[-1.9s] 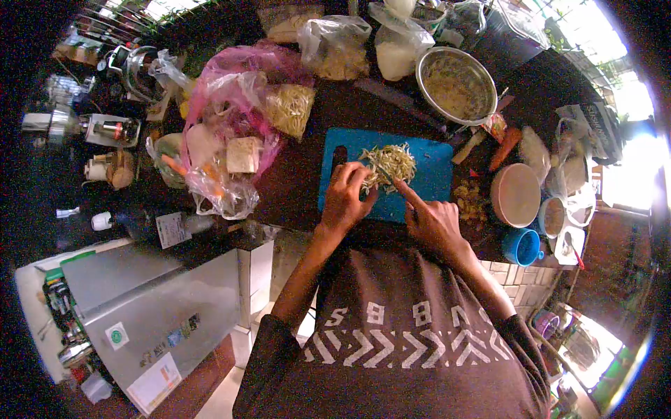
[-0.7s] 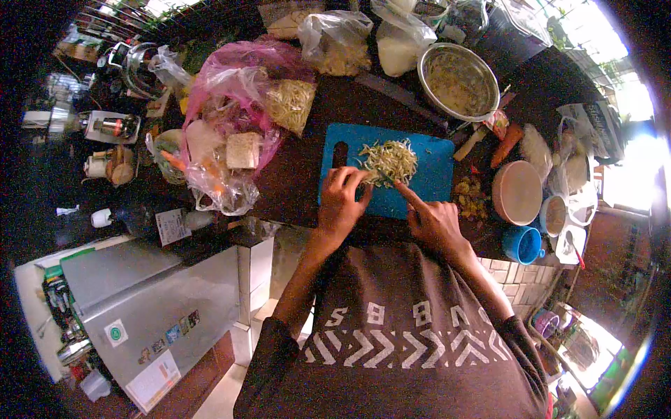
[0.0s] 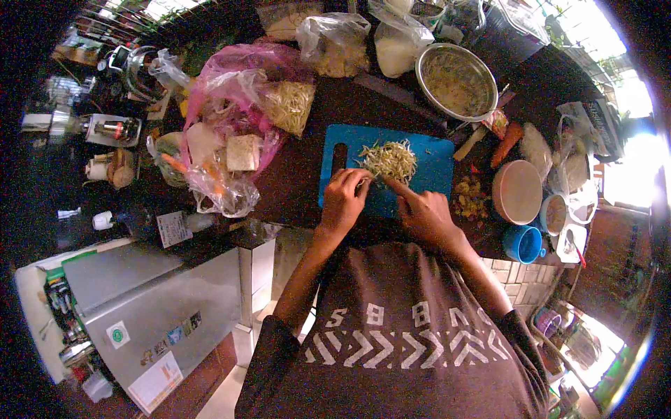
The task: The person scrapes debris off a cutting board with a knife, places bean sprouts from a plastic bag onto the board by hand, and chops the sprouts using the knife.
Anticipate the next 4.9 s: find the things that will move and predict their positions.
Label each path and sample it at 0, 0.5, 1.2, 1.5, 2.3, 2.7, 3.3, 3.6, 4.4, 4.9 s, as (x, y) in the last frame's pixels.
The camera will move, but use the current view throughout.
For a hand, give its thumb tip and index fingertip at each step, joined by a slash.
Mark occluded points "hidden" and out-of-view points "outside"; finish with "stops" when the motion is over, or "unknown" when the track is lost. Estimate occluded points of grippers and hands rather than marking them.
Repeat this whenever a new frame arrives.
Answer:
small kitchen knife: (382, 177) (388, 181) (385, 175) (391, 179) (396, 173) (396, 173) (397, 171) (397, 172) (392, 173) (392, 175)
left hand: (368, 180)/(368, 174) (370, 184)/(366, 175) (371, 181)/(367, 171) (372, 185)/(365, 174) (383, 185)/(361, 154) (393, 192)/(365, 153) (381, 178)/(362, 158) (379, 176)/(364, 158) (370, 183)/(374, 166) (368, 179)/(369, 167)
right hand: (403, 205)/(388, 176) (410, 210)/(397, 183) (406, 201)/(393, 175) (410, 207)/(398, 180) (414, 203)/(404, 178) (413, 202)/(404, 177) (415, 199)/(406, 172) (414, 201)/(404, 174) stops

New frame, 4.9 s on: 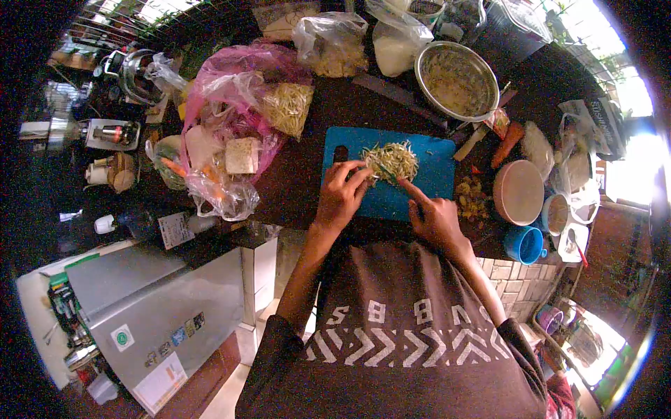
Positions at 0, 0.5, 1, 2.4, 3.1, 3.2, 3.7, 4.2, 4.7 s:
right hand: (412, 205)/(402, 179) (410, 206)/(398, 180) (411, 205)/(401, 180) (408, 207)/(393, 180) (404, 207)/(390, 182) (403, 205)/(389, 180) (403, 206)/(390, 179) (402, 200)/(388, 174) (404, 205)/(392, 178)

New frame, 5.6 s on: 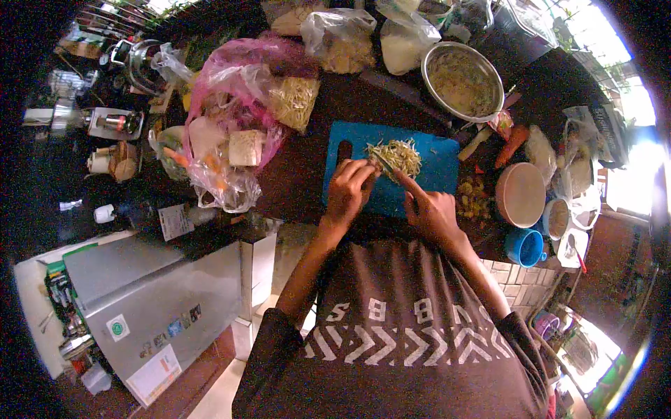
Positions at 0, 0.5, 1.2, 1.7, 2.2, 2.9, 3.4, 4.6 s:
left hand: (374, 174)/(373, 167) (368, 176)/(370, 168) (371, 174)/(370, 169) (368, 177)/(367, 171) (369, 177)/(368, 169) (367, 177)/(368, 170) (360, 179)/(361, 169) (374, 178)/(367, 167)

